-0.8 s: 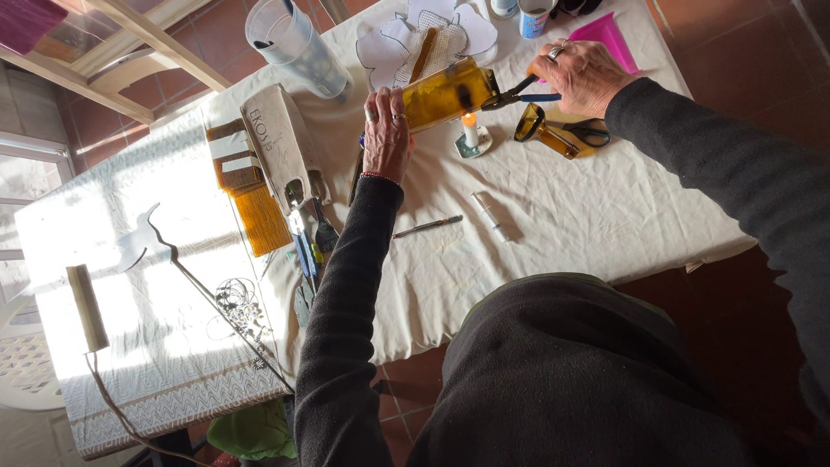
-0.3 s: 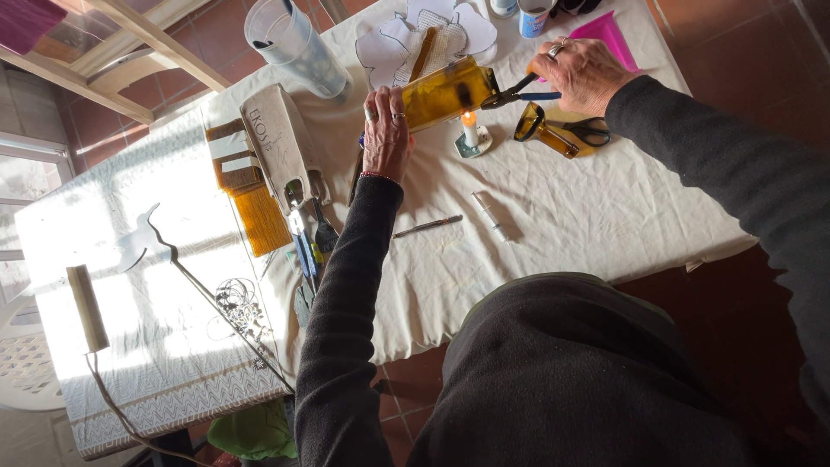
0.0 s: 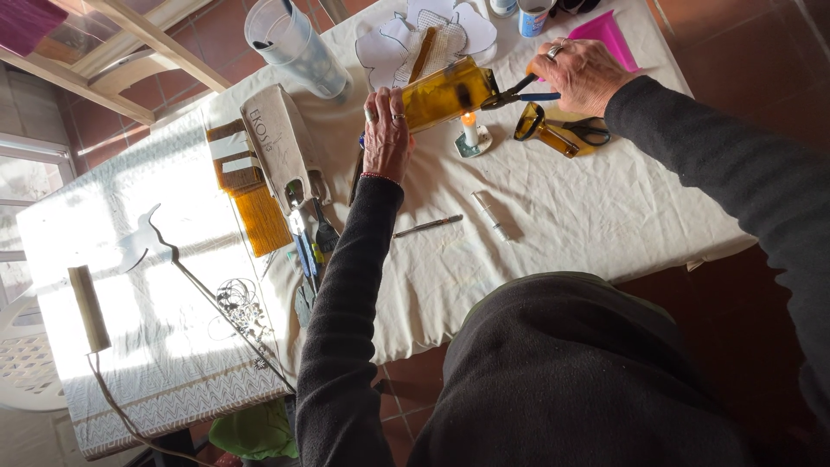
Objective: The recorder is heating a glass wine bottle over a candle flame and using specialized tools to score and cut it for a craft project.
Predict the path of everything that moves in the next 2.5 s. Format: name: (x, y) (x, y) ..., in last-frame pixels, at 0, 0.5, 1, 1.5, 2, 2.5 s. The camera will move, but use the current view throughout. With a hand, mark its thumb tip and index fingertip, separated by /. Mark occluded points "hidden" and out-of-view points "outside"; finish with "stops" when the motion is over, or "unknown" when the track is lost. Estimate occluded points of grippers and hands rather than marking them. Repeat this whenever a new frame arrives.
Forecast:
blue-handled pliers: (517, 93) (513, 91) (516, 91) (517, 91) (516, 90) (542, 79)
right hand: (559, 79)/(543, 70) (556, 74)/(541, 66) (555, 73)/(543, 65) (556, 73)/(541, 66) (557, 72)/(541, 65) (575, 91)/(559, 62)

